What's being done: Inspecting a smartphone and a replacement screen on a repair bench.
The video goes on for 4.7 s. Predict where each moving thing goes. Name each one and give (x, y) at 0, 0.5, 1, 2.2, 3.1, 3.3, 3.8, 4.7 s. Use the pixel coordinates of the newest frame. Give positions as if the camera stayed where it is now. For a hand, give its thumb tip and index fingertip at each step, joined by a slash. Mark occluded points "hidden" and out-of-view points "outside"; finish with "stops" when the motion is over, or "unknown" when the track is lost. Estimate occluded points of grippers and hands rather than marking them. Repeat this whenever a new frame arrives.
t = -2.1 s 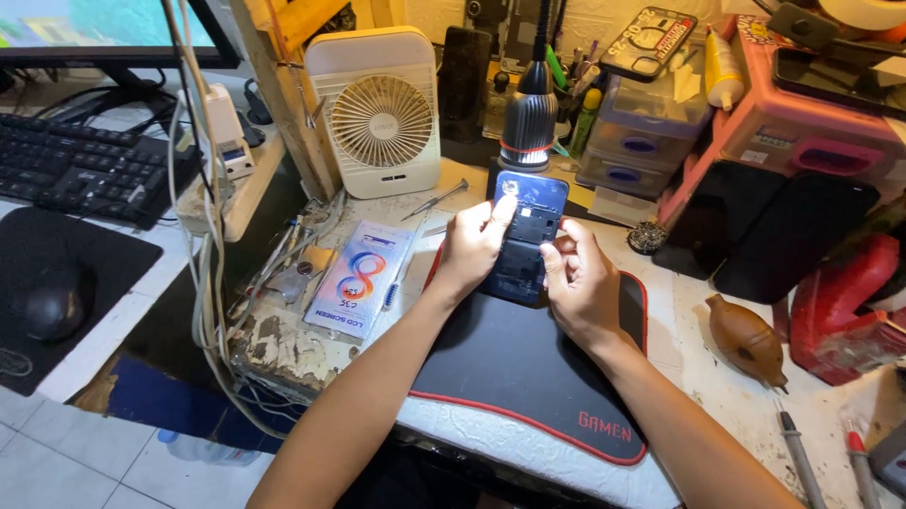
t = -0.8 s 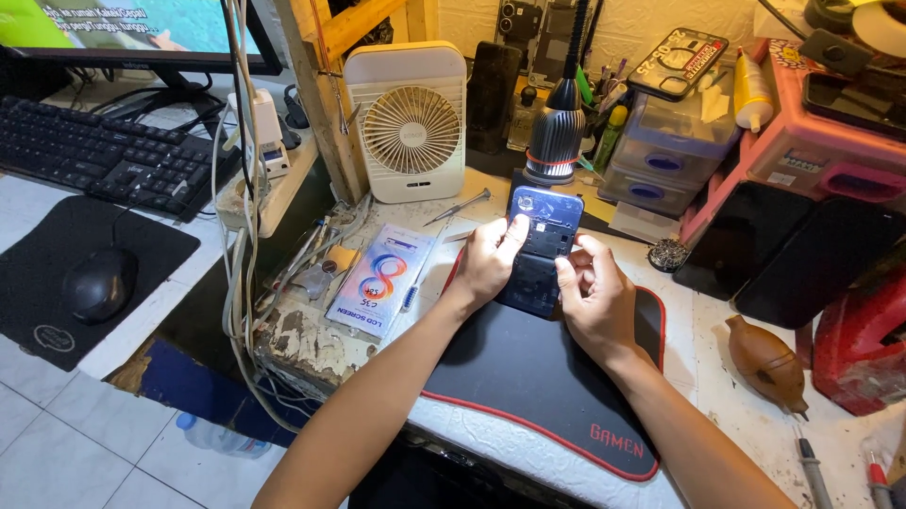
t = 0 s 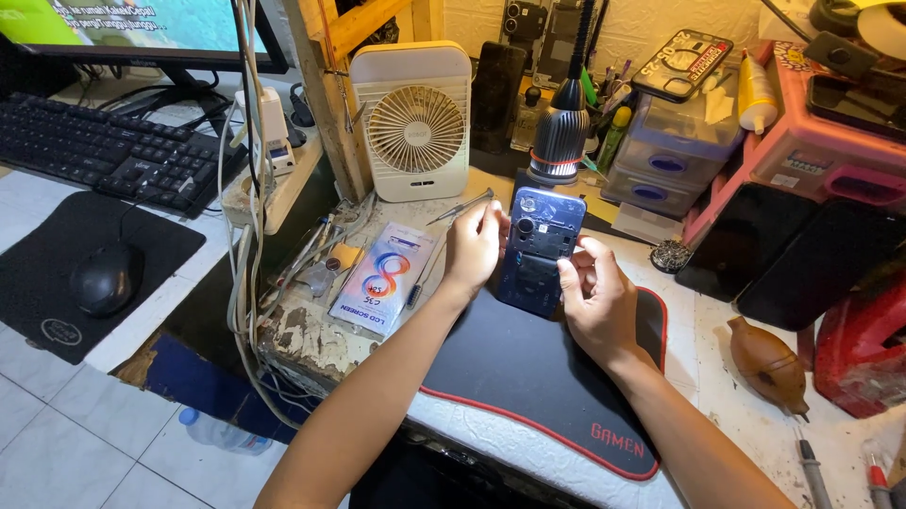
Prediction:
blue smartphone body: (539, 252) (552, 251) (562, 252) (563, 252) (563, 249) (566, 250) stops
left hand: (493, 204)/(513, 226) (522, 209)/(543, 239) (543, 250)/(551, 237) (541, 251)/(550, 236) (545, 244)/(556, 232) (553, 250)/(563, 230) (549, 261)/(560, 245) (546, 266)/(558, 248)
right hand: (565, 264)/(576, 242) (578, 260)/(586, 239) (588, 263)/(596, 240) (585, 274)/(601, 239) (580, 270)/(594, 240) (590, 269)/(602, 238) (591, 269)/(598, 236) (586, 271)/(592, 237)

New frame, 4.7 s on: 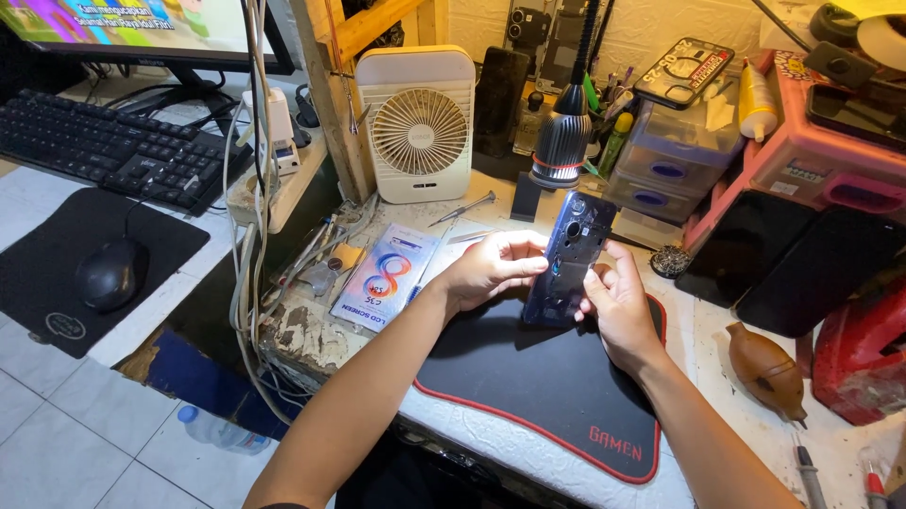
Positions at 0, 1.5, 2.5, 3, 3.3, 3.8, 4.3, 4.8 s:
blue smartphone body: (569, 259) (563, 263) (564, 261) (568, 261) (566, 261) (565, 258) (561, 256) (562, 236)
left hand: (547, 267)/(559, 250) (550, 265)/(557, 250) (545, 255)/(556, 240) (548, 253)/(559, 238) (544, 250)/(555, 239) (551, 262)/(554, 239) (553, 249)/(552, 249) (580, 269)/(582, 273)
right hand: (587, 274)/(593, 240) (583, 276)/(586, 248) (586, 273)/(591, 247) (596, 261)/(592, 256) (601, 261)/(593, 256) (576, 274)/(591, 251) (571, 279)/(593, 240) (533, 298)/(567, 243)

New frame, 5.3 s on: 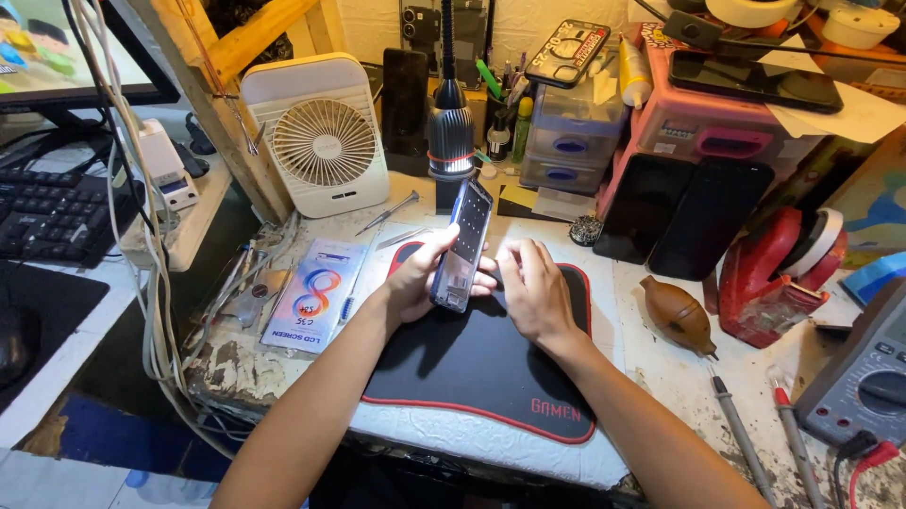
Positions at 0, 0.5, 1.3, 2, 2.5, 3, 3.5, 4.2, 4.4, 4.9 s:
blue smartphone body: (463, 245) (448, 239) (468, 241) (463, 249) (460, 252) (460, 251) (460, 252) (494, 234) (508, 227) (514, 233)
replacement LCD screen with printed film: (314, 294) (314, 294) (314, 294) (314, 294) (332, 290) (336, 269) (296, 233) (434, 228) (428, 228) (449, 236)
left hand: (459, 230)/(492, 251) (438, 204)/(480, 233) (429, 205)/(465, 250) (342, 299)/(317, 274) (354, 298)/(317, 273) (343, 286)/(333, 282) (296, 263)/(297, 219) (435, 194)/(442, 215) (420, 174)/(454, 207) (443, 189)/(487, 204)
right hand: (504, 253)/(504, 259) (505, 270)/(508, 278) (488, 267)/(468, 261) (484, 272)/(466, 265) (479, 273)/(462, 266) (479, 274)/(461, 268) (479, 273)/(462, 270) (506, 254)/(493, 248) (519, 247)/(507, 243) (536, 254)/(520, 266)

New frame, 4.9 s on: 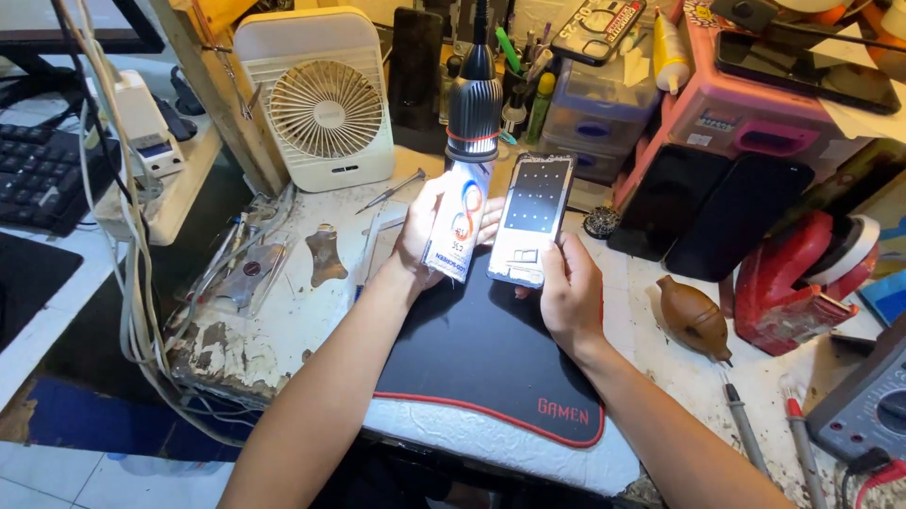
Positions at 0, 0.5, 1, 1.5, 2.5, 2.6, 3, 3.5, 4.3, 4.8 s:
blue smartphone body: (531, 221) (527, 226) (517, 230) (507, 231) (504, 231) (506, 228) (512, 224) (543, 234) (530, 223) (503, 242)
replacement LCD screen with printed film: (460, 219) (490, 228) (504, 236) (490, 231) (494, 227) (497, 224) (505, 219) (532, 222) (522, 218) (488, 231)
left hand: (456, 168)/(501, 186) (498, 197)/(503, 179) (517, 221)/(489, 175) (501, 210)/(505, 175) (513, 225)/(519, 189) (515, 229)/(520, 195) (525, 241)/(522, 179) (557, 284)/(543, 196) (543, 254)/(519, 200) (503, 211)/(511, 202)
right hand: (553, 244)/(535, 256) (548, 250)/(535, 263) (516, 264)/(520, 255) (496, 262)/(512, 243) (490, 270)/(515, 238) (491, 270)/(518, 237) (496, 279)/(517, 241) (507, 289)/(528, 215) (496, 288)/(517, 244) (487, 293)/(524, 249)

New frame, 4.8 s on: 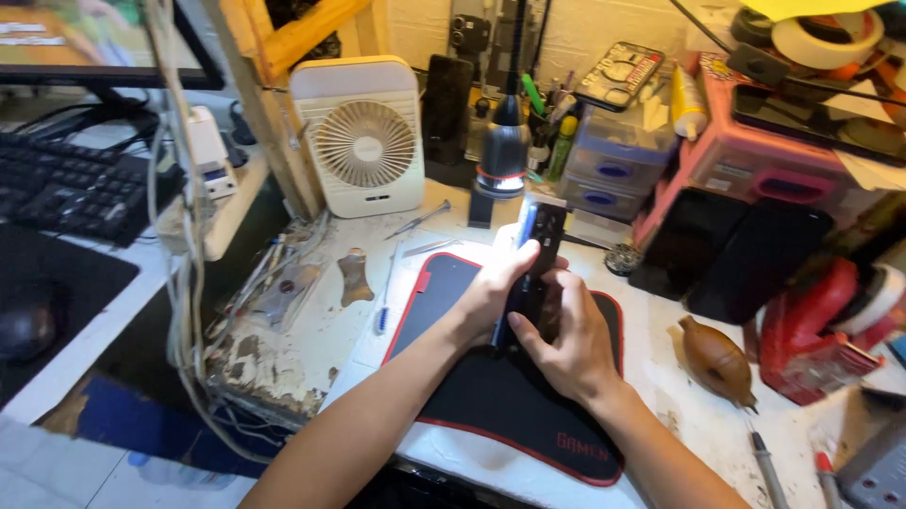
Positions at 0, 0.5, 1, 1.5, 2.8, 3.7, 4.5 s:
blue smartphone body: (529, 273) (508, 263) (510, 262) (510, 259) (494, 250) (503, 248) (512, 252)
replacement LCD screen with printed film: (515, 262) (483, 259) (483, 255) (482, 253) hidden (471, 249) (480, 248)
left hand: (531, 243)/(537, 235) (500, 230)/(531, 238) (517, 243)/(514, 239) (515, 249)/(510, 234) (495, 235)/(514, 228) (510, 239)/(513, 213) (525, 250)/(523, 221)
right hand: (512, 321)/(549, 281) (511, 332)/(530, 267) (508, 330)/(527, 266) (513, 322)/(533, 264) (514, 312)/(510, 309) (525, 305)/(521, 308) (522, 306)/(539, 279)

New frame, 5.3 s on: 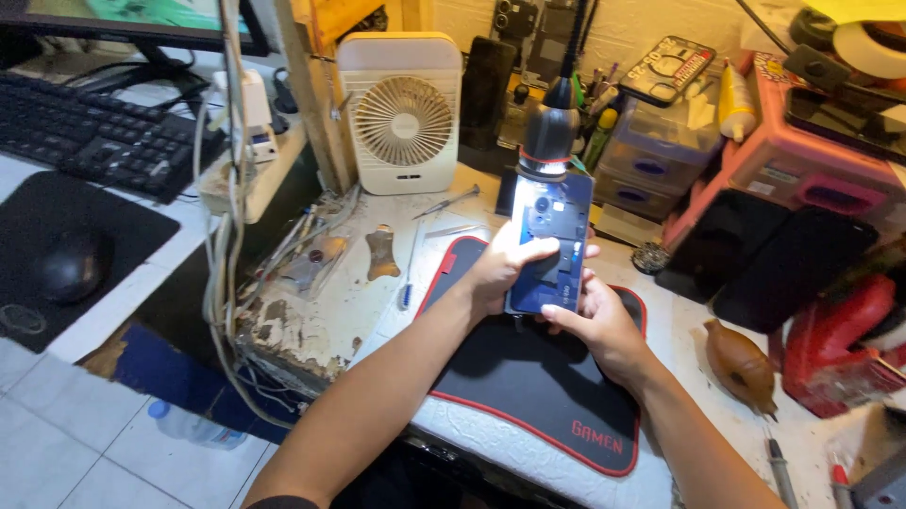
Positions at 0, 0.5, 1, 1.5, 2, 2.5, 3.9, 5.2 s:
blue smartphone body: (551, 246) (545, 245) (545, 245) (540, 247) (546, 259) (567, 295) (566, 311) (568, 307)
replacement LCD screen with printed film: (518, 238) (516, 234) (515, 233) (512, 235) (522, 245) (549, 271) (547, 288) (550, 286)
left hand: (567, 241)/(569, 218) (563, 241)/(563, 219) (554, 244)/(574, 229) (551, 243)/(571, 232) (567, 258)/(568, 237) (597, 323)/(600, 291) (576, 310)/(589, 287) (576, 305)/(589, 295)
right hand: (544, 309)/(552, 278) (541, 307)/(550, 275) (543, 307)/(553, 284) (542, 306)/(547, 282) (613, 258)/(576, 255) (644, 261)/(620, 244) (633, 259)/(629, 259) (640, 256)/(630, 248)

